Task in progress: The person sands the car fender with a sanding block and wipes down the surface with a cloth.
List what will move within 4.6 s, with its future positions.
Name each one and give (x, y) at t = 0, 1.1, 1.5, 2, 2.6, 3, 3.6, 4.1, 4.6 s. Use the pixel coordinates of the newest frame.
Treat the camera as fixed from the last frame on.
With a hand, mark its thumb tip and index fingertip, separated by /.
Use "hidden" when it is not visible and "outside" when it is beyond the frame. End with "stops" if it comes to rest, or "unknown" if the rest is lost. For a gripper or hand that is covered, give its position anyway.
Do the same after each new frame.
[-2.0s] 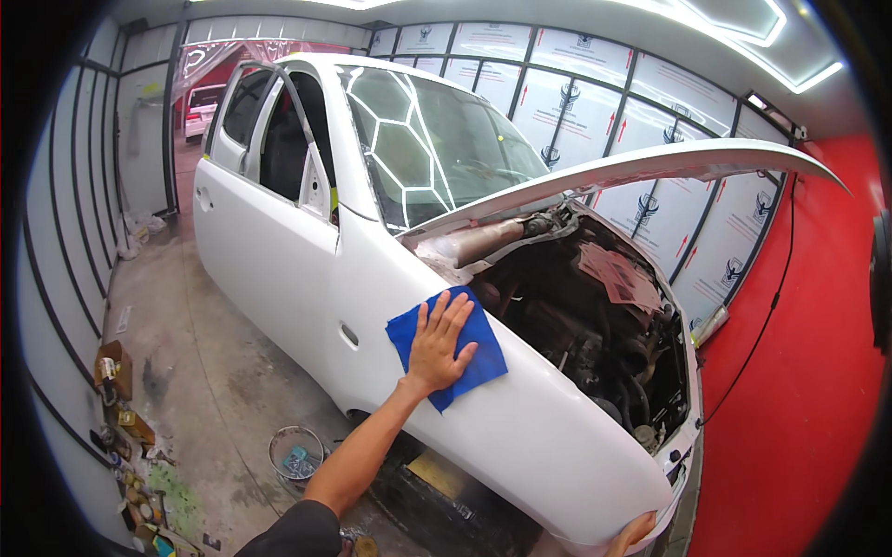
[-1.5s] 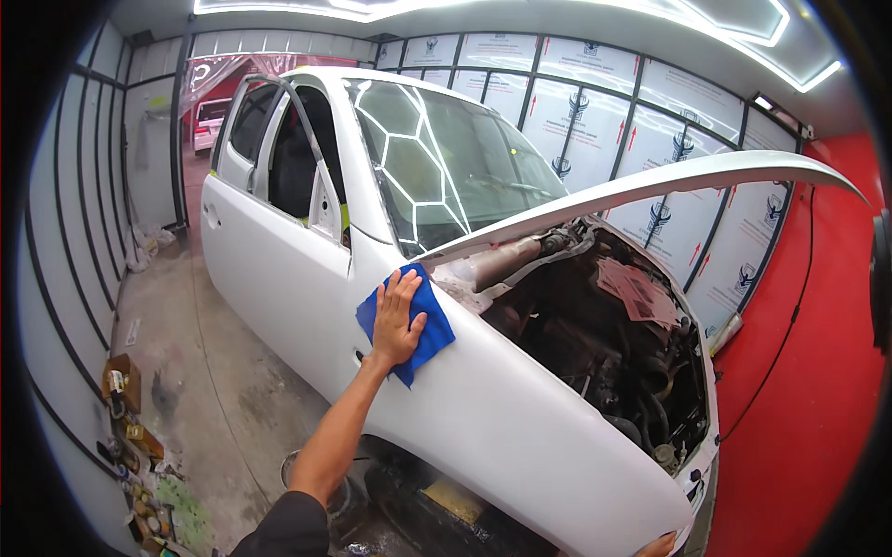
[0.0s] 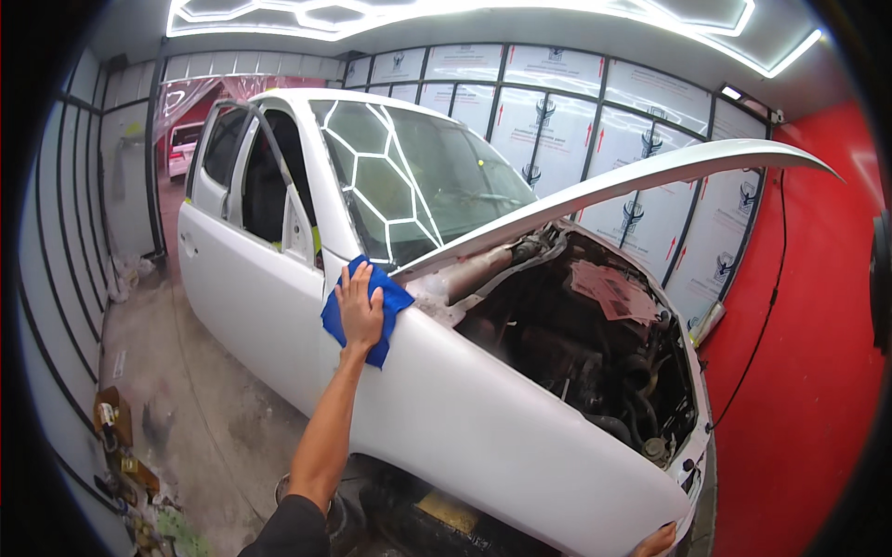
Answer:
blue cloth: (367, 309) (425, 404) (328, 350) (304, 381) (332, 449) (344, 470) (365, 424) (520, 504) (459, 475)
left hand: (377, 290)/(368, 268) (453, 401)/(424, 361) (328, 323)/(303, 315) (282, 364)/(274, 370) (318, 426)/(324, 424) (329, 447)/(329, 446) (373, 413)/(346, 389) (554, 510)/(555, 483) (469, 475)/(451, 447)
right hand: (670, 517)/(665, 519) (673, 501)/(670, 501) (662, 476)/(661, 474) (659, 458)/(661, 455) (671, 463)/(673, 460) (681, 477)/(684, 472) (684, 502)/(685, 495) (676, 518)/(671, 510) (673, 519)/(669, 512)

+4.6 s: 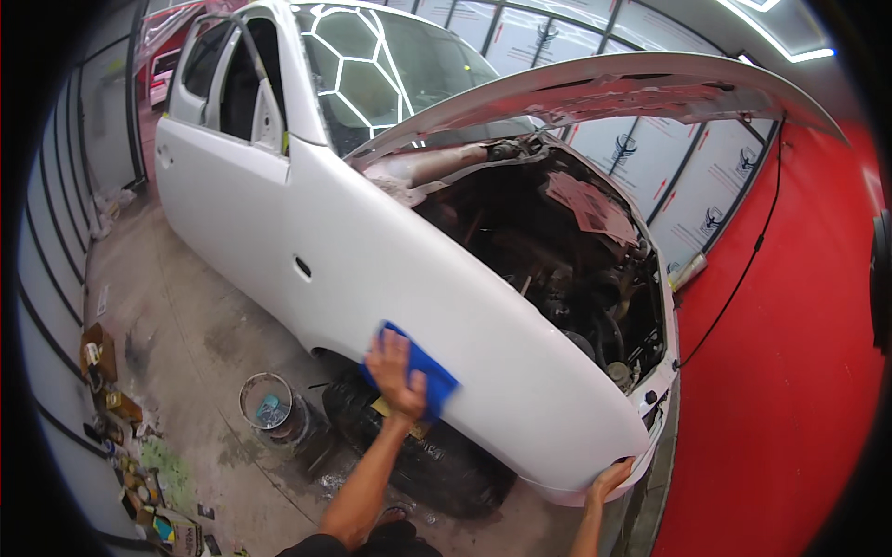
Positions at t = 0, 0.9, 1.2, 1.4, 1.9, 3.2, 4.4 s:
blue cloth: (411, 372) (362, 283) (521, 370) (574, 437) (449, 395) (551, 501) (525, 395)
left hand: (422, 372)/(404, 339) (369, 264)/(348, 233) (556, 374)/(559, 334) (604, 444)/(614, 414) (446, 378)/(408, 363) (571, 506)/(591, 492) (547, 372)/(525, 341)
right hand: (632, 458)/(629, 450) (621, 461)/(616, 455) (615, 458)/(604, 449) (608, 466)/(596, 463) (623, 504)/(607, 507) (552, 542)/(547, 542) (526, 523)/(520, 530)

